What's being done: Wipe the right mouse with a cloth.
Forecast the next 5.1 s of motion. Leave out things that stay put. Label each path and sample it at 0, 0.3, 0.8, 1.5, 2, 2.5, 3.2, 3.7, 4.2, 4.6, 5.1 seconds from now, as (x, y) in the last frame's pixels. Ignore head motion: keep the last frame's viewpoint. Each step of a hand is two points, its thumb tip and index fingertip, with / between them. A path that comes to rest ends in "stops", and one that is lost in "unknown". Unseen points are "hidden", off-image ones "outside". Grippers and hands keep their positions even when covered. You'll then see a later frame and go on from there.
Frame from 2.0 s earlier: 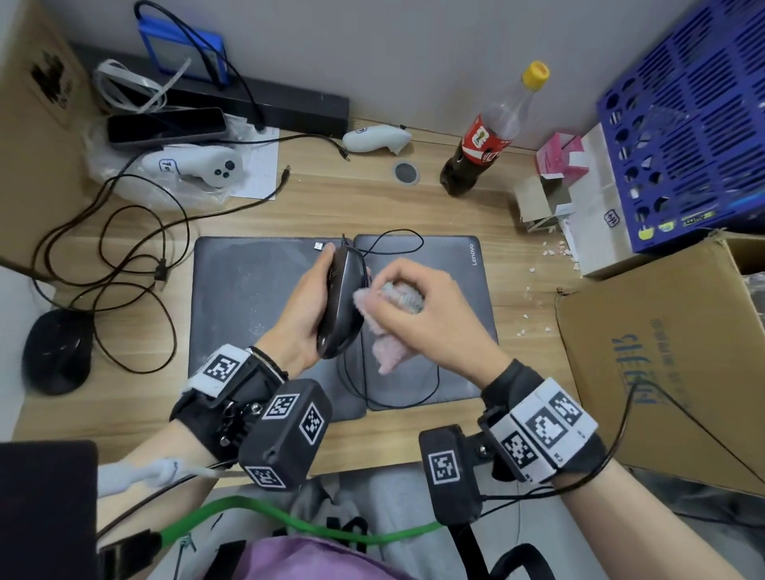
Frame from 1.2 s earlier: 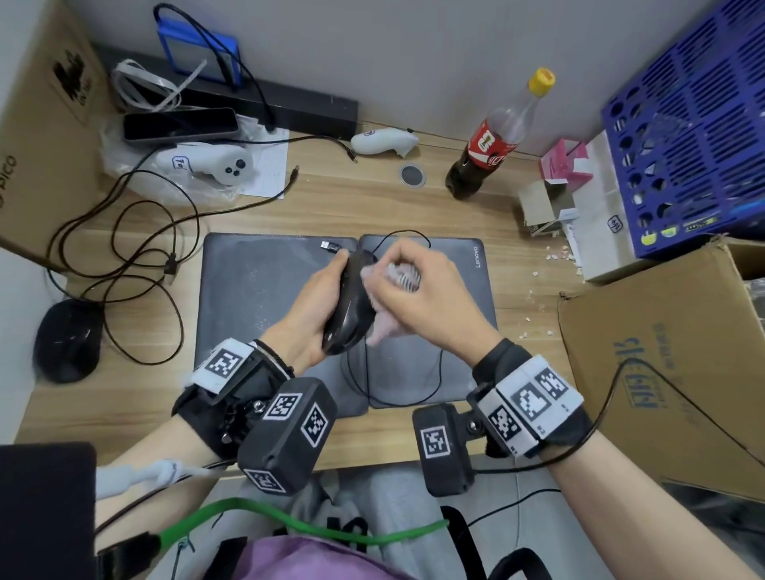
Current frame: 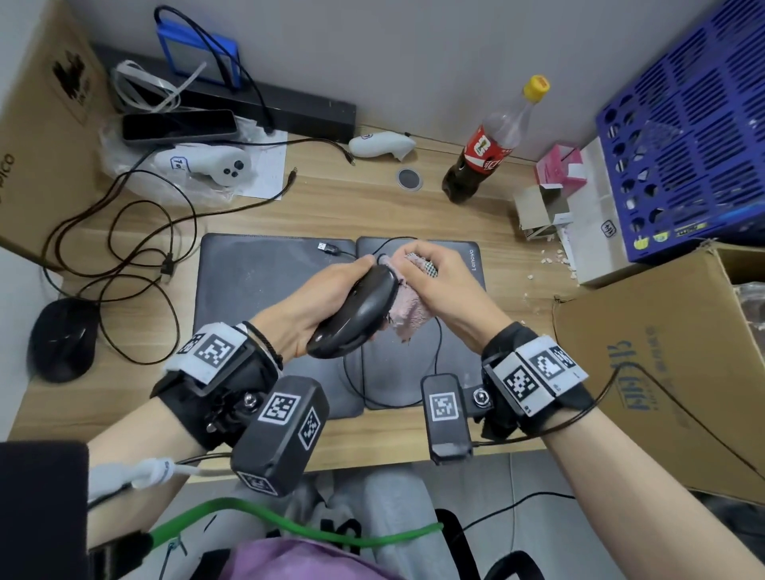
black wired mouse: (355, 312) (350, 309) (378, 299) (366, 335) (371, 326) (369, 331) (372, 319) (360, 314) (374, 296) (373, 313) (367, 312)
pink cloth: (408, 299) (381, 318) (363, 347) (387, 325) (402, 334) (407, 308) (408, 311) (385, 312) (421, 269) (388, 273) (396, 287)
left hand: (376, 255)/(388, 288) (330, 267)/(364, 283) (360, 289)/(390, 303) (374, 302)/(397, 310) (387, 292)/(405, 308) (380, 293)/(390, 288) (408, 336)/(396, 299) (391, 336)/(383, 285) (398, 325)/(385, 274) (391, 338)/(382, 295) (378, 282)/(389, 279)
right hand: (389, 256)/(388, 268) (374, 289)/(370, 294) (350, 328)/(355, 327) (369, 309)/(378, 309) (385, 317)/(388, 317) (382, 299)/(396, 299) (391, 312)/(393, 305) (373, 308)/(371, 301) (418, 248)/(417, 254) (372, 269)/(374, 271) (388, 275)/(385, 276)

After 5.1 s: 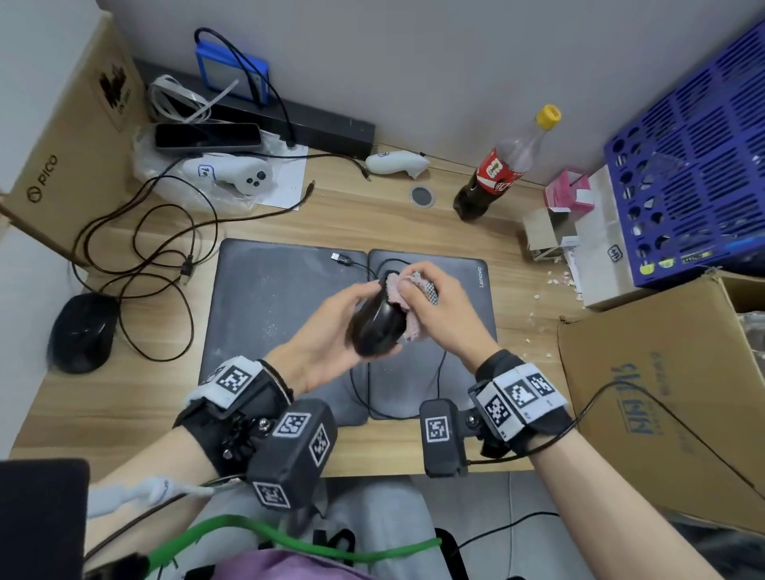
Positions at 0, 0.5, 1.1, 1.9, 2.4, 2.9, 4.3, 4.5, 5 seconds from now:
black wired mouse: (379, 321) (384, 330) (387, 315) (395, 324) (368, 299) (400, 322) (379, 340) (370, 336) (357, 337)
pink cloth: (408, 298) (386, 321) (403, 315) (399, 306) (391, 313) (441, 282) (424, 325) (403, 336) (401, 316)
left hand: (391, 291)/(401, 289) (389, 285)/(412, 298) (379, 285)/(386, 266) (390, 292)/(390, 267) (356, 276)/(371, 255) (392, 291)/(420, 278) (383, 311)/(389, 329) (369, 306)/(382, 322) (344, 291)/(367, 315)
right hand: (400, 286)/(397, 286) (366, 322)/(367, 317) (384, 306)/(384, 307) (382, 305)/(396, 294) (376, 313)/(381, 304) (423, 263)/(430, 270) (419, 301)/(415, 301) (392, 324)/(393, 320) (394, 297)/(395, 298)

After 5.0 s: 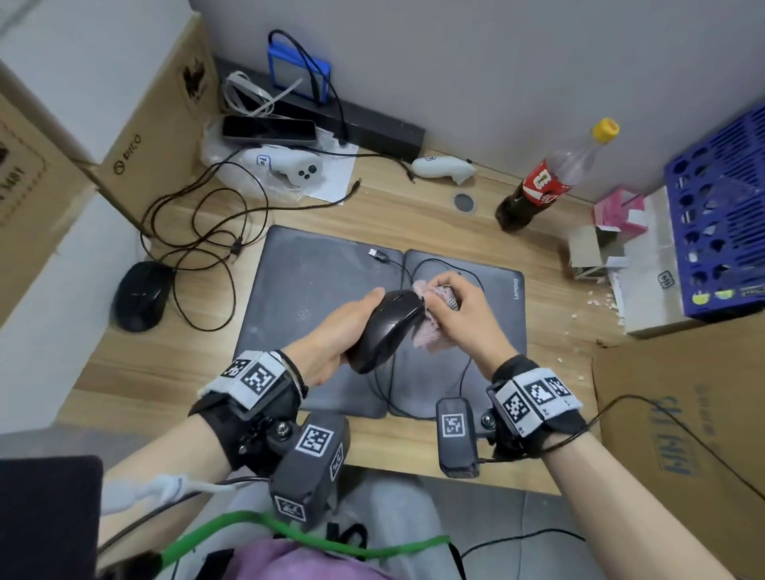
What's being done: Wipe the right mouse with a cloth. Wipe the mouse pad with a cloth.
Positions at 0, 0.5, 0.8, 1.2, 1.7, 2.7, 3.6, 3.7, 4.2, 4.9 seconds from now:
black wired mouse: (386, 329) (414, 329) (428, 328) (470, 314) (443, 286) (291, 224) (270, 243) (283, 246) (312, 275) (158, 333)
pink cloth: (432, 313) (449, 319) (442, 306) (487, 291) (465, 283) (371, 295) (346, 275) (345, 288) (363, 321) (313, 341)
left hand: (379, 282)/(399, 309) (405, 303)/(422, 307) (424, 290)/(434, 295) (450, 290)/(458, 300) (418, 243)/(433, 269) (297, 243)/(307, 238) (258, 242)/(281, 234) (272, 244)/(293, 236) (294, 271)/(316, 261) (180, 312)/(184, 322)
right hand: (427, 294)/(428, 296) (437, 303)/(438, 304) (432, 295)/(435, 295) (469, 270)/(474, 275) (448, 258)/(451, 269) (360, 260)/(358, 273) (346, 232)/(350, 231) (336, 235)/(341, 248) (348, 295)/(357, 304) (292, 319)/(311, 323)

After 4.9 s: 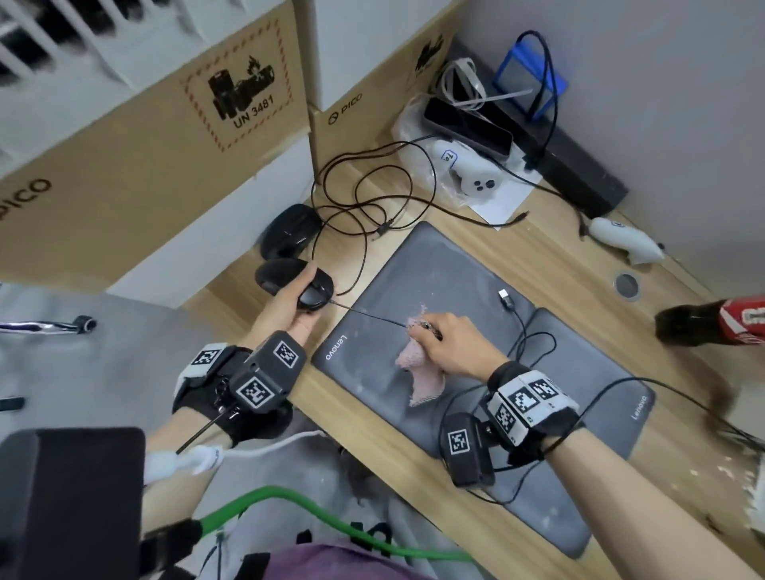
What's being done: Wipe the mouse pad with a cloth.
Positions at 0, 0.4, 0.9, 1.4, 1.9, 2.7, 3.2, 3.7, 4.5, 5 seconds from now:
black wired mouse: (294, 282) (356, 246) (359, 220) stops
pink cloth: (421, 361) (415, 375) (374, 340) (356, 318) (435, 373) (426, 357) (420, 348) (462, 377) (441, 356) (426, 327)
left hand: (317, 269)/(311, 275) (375, 246)/(379, 252) (366, 248)/(377, 259) (362, 281)/(376, 294) (348, 232)/(356, 235) (347, 223)/(364, 234) (412, 272)/(429, 296) (314, 205)/(337, 208) (358, 201)/(375, 211) (413, 246)/(428, 269)
right hand: (410, 327)/(428, 345) (420, 343)/(427, 363) (389, 311)/(387, 329) (369, 287)/(365, 304) (446, 343)/(440, 358) (432, 325)/(435, 344) (431, 320)/(432, 337) (474, 351)/(476, 371) (454, 329)/(461, 350) (441, 306)/(438, 319)

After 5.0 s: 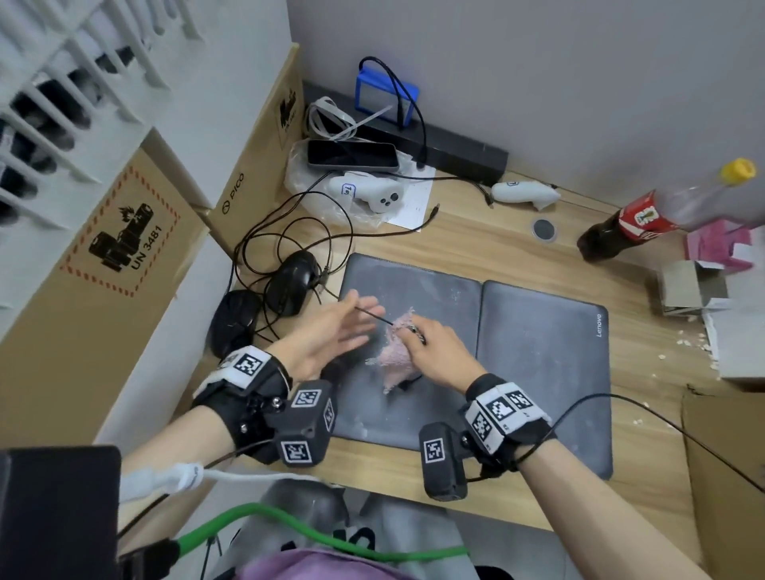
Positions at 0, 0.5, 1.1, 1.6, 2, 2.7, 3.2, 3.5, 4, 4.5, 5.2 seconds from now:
pink cloth: (397, 354) (405, 354) (387, 363) (360, 349) (399, 333) (414, 330) (450, 341) (461, 338) (500, 349) (500, 316) (456, 342)
left hand: (352, 288)/(375, 300) (307, 263)/(339, 273) (282, 327)/(290, 330) (359, 301)/(369, 313) (361, 285)/(371, 297) (404, 279)/(418, 283) (447, 301)/(449, 302) (458, 305)/(463, 310) (490, 305)/(488, 309) (470, 297)/(466, 305) (452, 311)/(454, 319)
right hand: (401, 329)/(404, 341) (410, 330)/(419, 347) (392, 335)/(395, 349) (367, 325)/(364, 330) (414, 318)/(396, 321) (417, 326)/(427, 318) (448, 318)/(436, 318) (462, 317)/(456, 328) (499, 325)/(506, 347) (501, 307)/(481, 309) (460, 330)/(452, 328)

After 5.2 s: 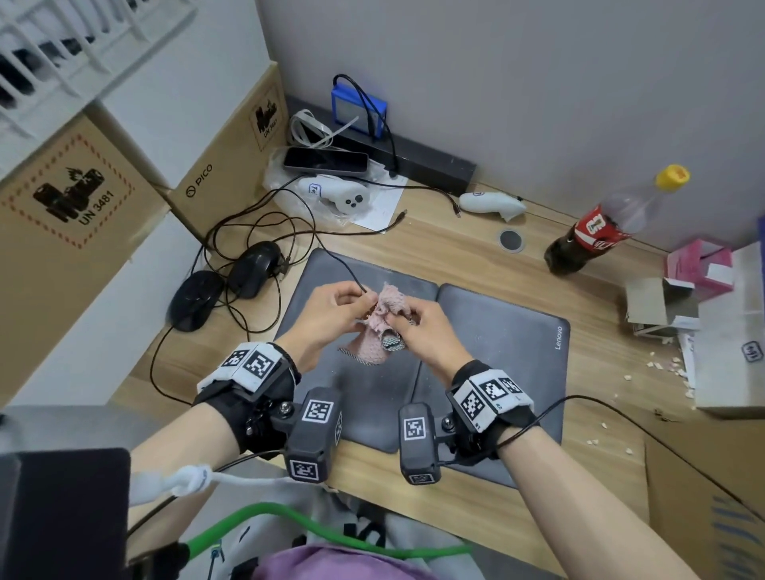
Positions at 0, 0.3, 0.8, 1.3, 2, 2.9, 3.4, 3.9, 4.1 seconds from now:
pink cloth: (379, 325) (363, 328) (332, 311) (340, 313) (357, 349) (431, 339) (417, 309) (378, 267) (343, 278)
left hand: (376, 295)/(377, 303) (351, 292)/(352, 300) (299, 261)/(301, 269) (231, 254)/(216, 247) (257, 356)/(262, 355) (290, 354)/(292, 336) (301, 322)/(321, 275) (308, 317)/(327, 266) (308, 319)/(328, 267)
right hand: (383, 314)/(376, 311) (361, 306)/(358, 313) (350, 308)/(330, 297) (353, 309)/(336, 297) (369, 341)/(356, 333) (434, 343)/(427, 332) (396, 329)/(404, 312) (358, 294)/(364, 266) (330, 303)/(331, 299)

